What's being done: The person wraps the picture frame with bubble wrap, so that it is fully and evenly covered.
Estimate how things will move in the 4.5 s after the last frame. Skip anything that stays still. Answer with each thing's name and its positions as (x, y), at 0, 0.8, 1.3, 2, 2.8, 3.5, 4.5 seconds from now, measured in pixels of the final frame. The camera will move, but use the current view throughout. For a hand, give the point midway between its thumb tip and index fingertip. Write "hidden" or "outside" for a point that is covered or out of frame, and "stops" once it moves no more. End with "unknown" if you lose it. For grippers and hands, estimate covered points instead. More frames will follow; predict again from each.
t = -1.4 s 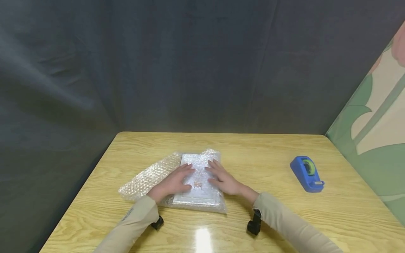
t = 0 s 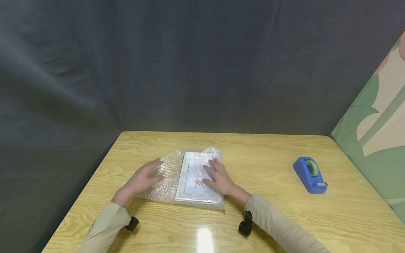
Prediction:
clear bubble wrap sheet: (179, 179) (178, 179) (178, 179) (188, 179) (199, 178) stops
left hand: (168, 170) (131, 182) (134, 177) (164, 166) (210, 188) (191, 169) (193, 169)

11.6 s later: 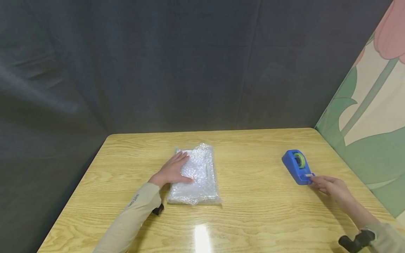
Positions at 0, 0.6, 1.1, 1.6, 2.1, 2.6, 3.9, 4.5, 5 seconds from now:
small piece of clear tape: (311, 177) (309, 177) (309, 177) (309, 180) (286, 165) (236, 161) (194, 158) (196, 158) (197, 160)
right hand: (316, 181) (315, 181) (314, 181) (315, 182) (291, 166) (240, 162) (198, 158) (201, 159) (203, 164)

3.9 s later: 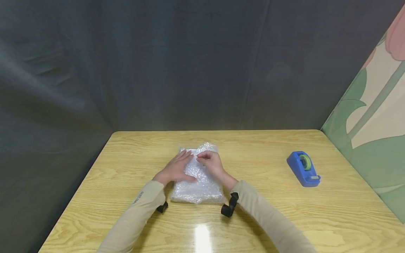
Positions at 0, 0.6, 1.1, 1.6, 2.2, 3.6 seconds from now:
right hand: (202, 158) (205, 159) (207, 163) (204, 157) (203, 166) unknown

